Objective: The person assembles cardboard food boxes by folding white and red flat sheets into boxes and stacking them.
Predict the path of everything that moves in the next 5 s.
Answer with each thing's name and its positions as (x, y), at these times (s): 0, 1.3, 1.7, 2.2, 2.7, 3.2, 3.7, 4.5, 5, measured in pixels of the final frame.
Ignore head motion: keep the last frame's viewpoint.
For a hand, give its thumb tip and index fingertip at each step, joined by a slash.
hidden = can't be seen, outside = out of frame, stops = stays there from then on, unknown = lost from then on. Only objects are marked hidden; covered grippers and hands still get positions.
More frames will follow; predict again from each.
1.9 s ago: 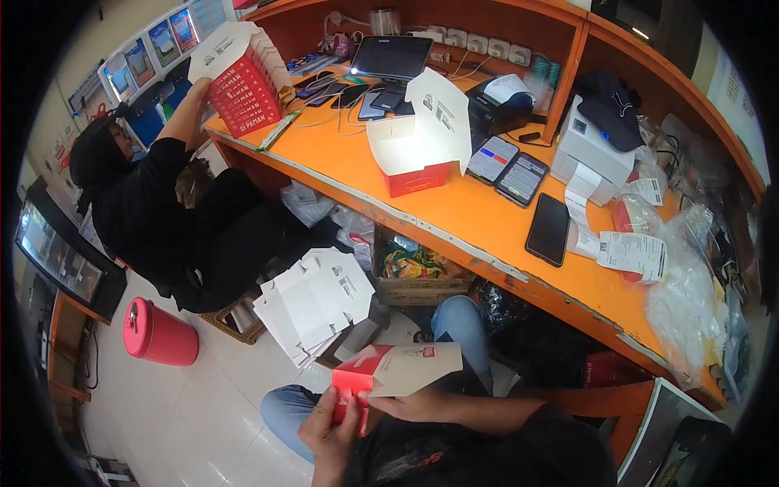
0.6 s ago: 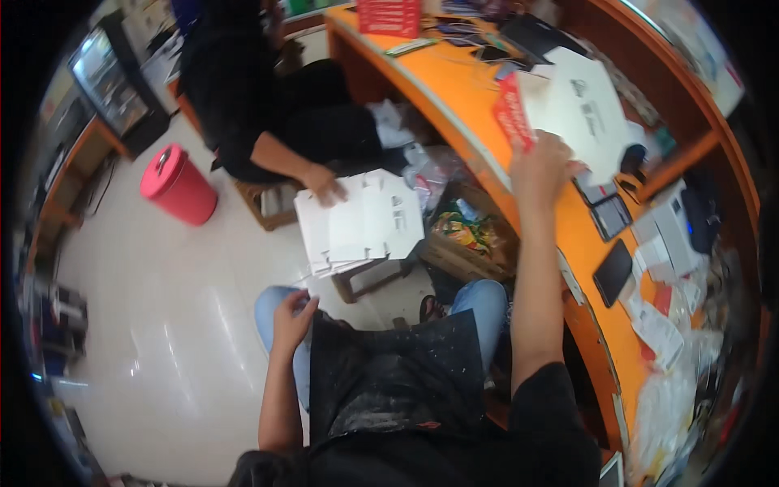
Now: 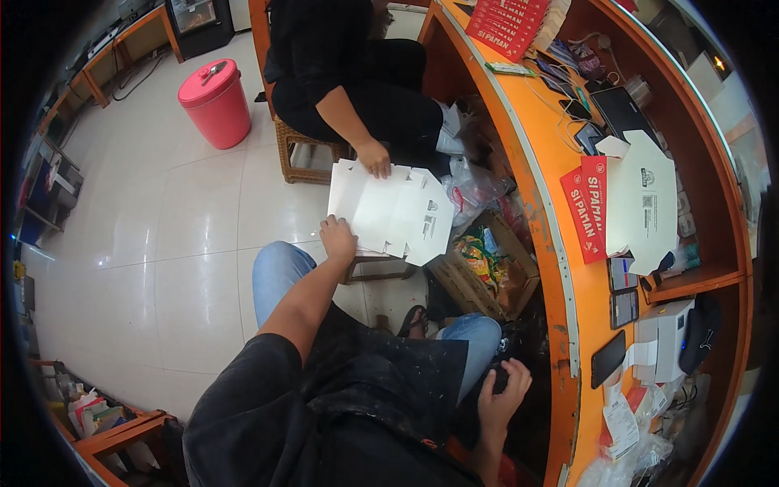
red and white cardboard food box: hidden (400, 210) (400, 210) (394, 208) (401, 208) (397, 209) (411, 212) (412, 240) (416, 295)
left hand: (353, 234)/(341, 222) (358, 232)/(344, 215) (346, 230)/(337, 212) (342, 230)/(327, 215) (343, 218)/(338, 200) (337, 226)/(334, 202) (371, 228)/(373, 224) (414, 302)/(416, 292) (413, 318)/(425, 300)
right hand: (496, 373)/(506, 364) (483, 369)/(495, 359) (473, 369)/(487, 360) (474, 370)/(488, 363) (475, 371)/(490, 364) (473, 372)/(488, 364) (465, 370)/(478, 361) (443, 335)/(445, 317) (439, 357)/(449, 327)

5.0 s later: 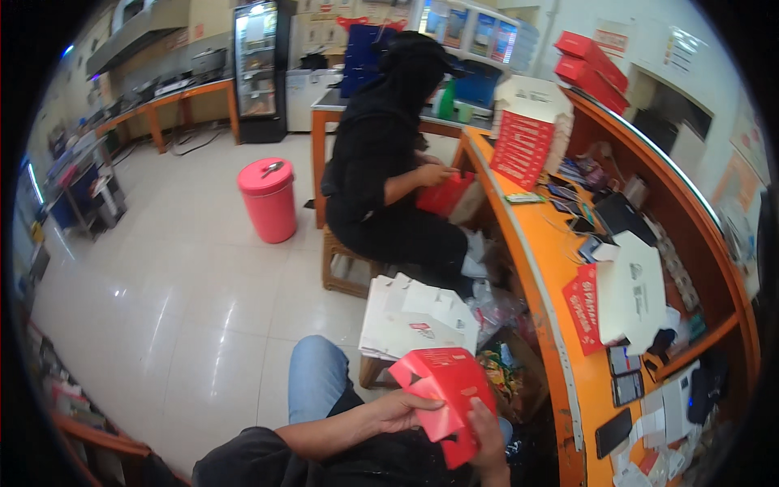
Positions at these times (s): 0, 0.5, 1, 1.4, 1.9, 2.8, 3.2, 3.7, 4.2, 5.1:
red and white cardboard food box: (443, 387) (414, 407) (421, 398) (438, 408) (443, 410) (457, 386) (456, 388) (453, 395) (427, 385) (479, 406)
left hand: (440, 403)/(450, 392) (447, 431)/(449, 417) (432, 411)/(440, 405) (441, 417)/(450, 410) (437, 413)/(448, 406) (433, 376)/(433, 367) (435, 388)/(431, 368) (448, 394)/(450, 377) (434, 408)/(436, 377) (428, 421)/(446, 389)
right hand: (458, 436)/(469, 409) (460, 438)/(471, 404) (442, 456)/(440, 426) (445, 448)/(442, 424) (450, 448)/(472, 411) (447, 431)/(479, 417) (459, 430)/(490, 410) (456, 424)/(488, 410) (453, 412)/(483, 387) (461, 415)/(468, 395)

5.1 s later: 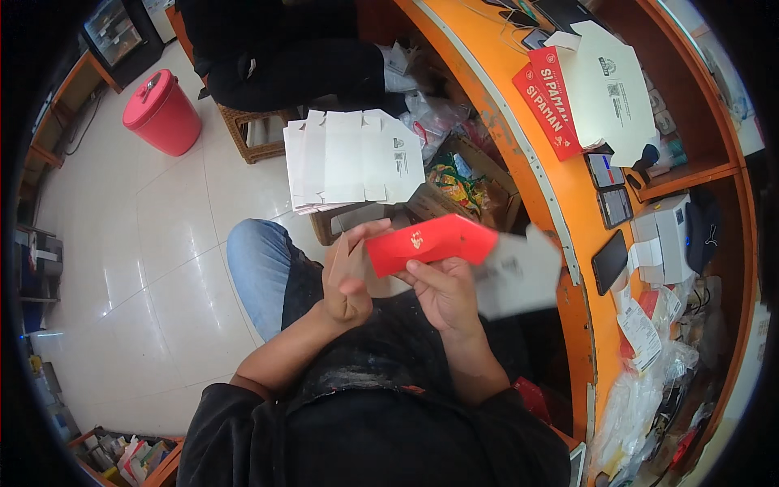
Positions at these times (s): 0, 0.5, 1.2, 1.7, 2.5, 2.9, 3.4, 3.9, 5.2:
red and white cardboard food box: (432, 250) (428, 266) (415, 267) (412, 254) (413, 253) (637, 95) (607, 80) (593, 80) (593, 80)
left hand: (369, 294)/(379, 238) (388, 333)/(398, 276) (406, 309)/(399, 274) (383, 273)/(385, 240) (358, 233)/(356, 215) (328, 191)/(340, 190) (340, 208)/(317, 185) (334, 182)/(306, 172) (385, 259)/(399, 259)
right hand: (416, 263)/(417, 234) (422, 281)/(417, 242) (404, 295)/(415, 255) (440, 256)/(422, 254) (379, 297)/(396, 277) (595, 173)/(594, 166) (583, 117)/(598, 102) (597, 228)/(613, 215) (364, 277)/(405, 222)

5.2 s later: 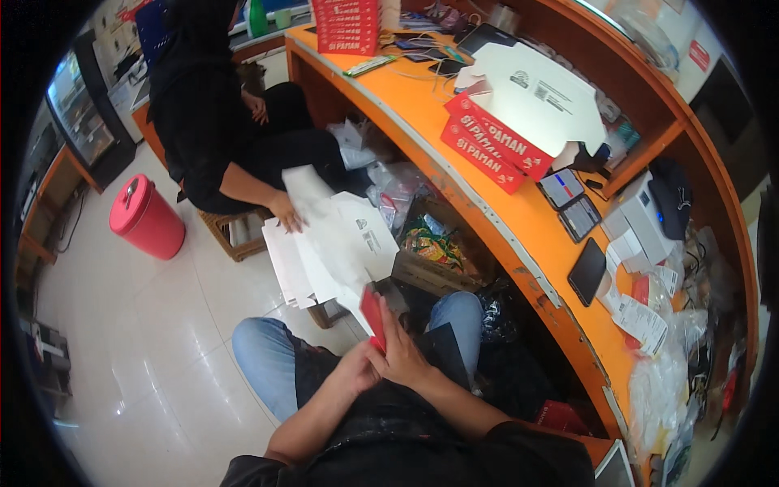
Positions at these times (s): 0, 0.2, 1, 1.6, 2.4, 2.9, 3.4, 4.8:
red and white cardboard food box: (344, 256) (351, 277) (418, 314) (381, 351) (379, 311) (374, 324) (335, 313) (414, 345)
left hand: (378, 333)/(391, 331) (383, 331)/(399, 332) (359, 343)/(352, 307) (354, 338)/(357, 319) (313, 302)/(330, 301) (352, 324)/(348, 311) (373, 335)/(345, 298) (390, 427)/(376, 366)
right hand: (362, 354)/(386, 298) (372, 353)/(386, 300) (406, 365)/(392, 347) (400, 394)/(385, 362) (406, 362)/(396, 336) (381, 354)/(393, 328) (379, 337)/(399, 289) (408, 355)/(399, 327)

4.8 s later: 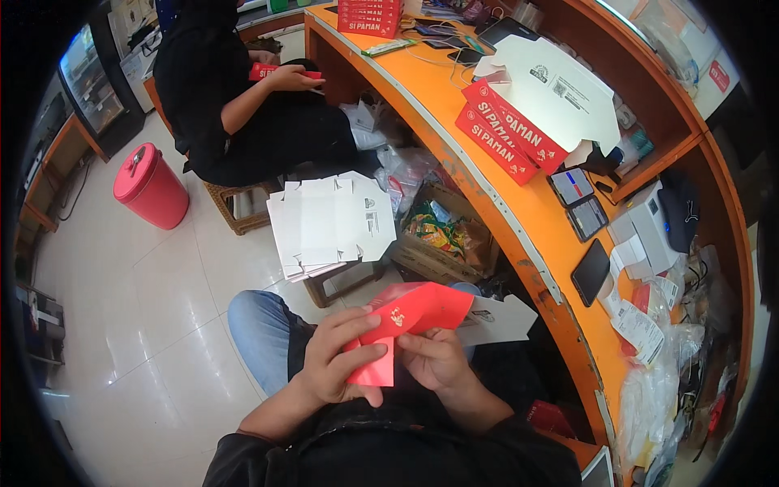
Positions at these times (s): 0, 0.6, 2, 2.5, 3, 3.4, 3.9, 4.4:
red and white cardboard food box: (414, 323) (400, 331) (386, 281) (587, 47) (551, 84) (559, 90) stops
red and white cardboard food box: (335, 220) (335, 220) (335, 220) (335, 220) (335, 220) (349, 212) (361, 208) (393, 273)
left hand: (381, 408)/(372, 344) (387, 373)/(382, 337) (324, 279)/(327, 268) (320, 239)/(291, 230) (314, 258)/(295, 249) (306, 243)/(297, 237) (327, 273)/(329, 263) (355, 288)/(387, 297)
right hand: (404, 336)/(397, 307) (388, 364)/(393, 322) (390, 351)/(396, 321) (551, 108)/(549, 108) (563, 137)/(574, 132) (545, 224)/(561, 209) (387, 313)/(407, 272) (419, 310)/(414, 284)

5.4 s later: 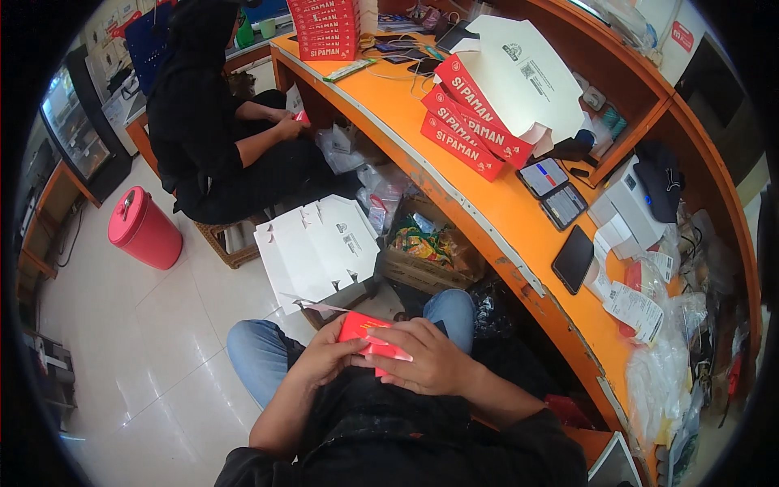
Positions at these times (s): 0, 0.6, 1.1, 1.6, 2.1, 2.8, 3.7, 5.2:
red and white cardboard food box: (365, 332) (343, 332) (358, 340) (369, 319) (367, 317) (360, 307) (356, 291) (397, 329)
left hand: (365, 339)/(370, 321) (357, 350)/(374, 333) (353, 358)/(372, 341) (309, 304)/(348, 304) (339, 317)/(342, 305) (345, 321)/(340, 301) (305, 302)/(278, 297) (391, 383)/(379, 348)
right hand: (387, 380)/(374, 358) (382, 381)/(365, 362) (384, 384)/(371, 338) (396, 376)/(380, 345) (392, 366)/(392, 337) (380, 361)/(383, 336) (397, 327)/(419, 291) (400, 351)/(403, 314)

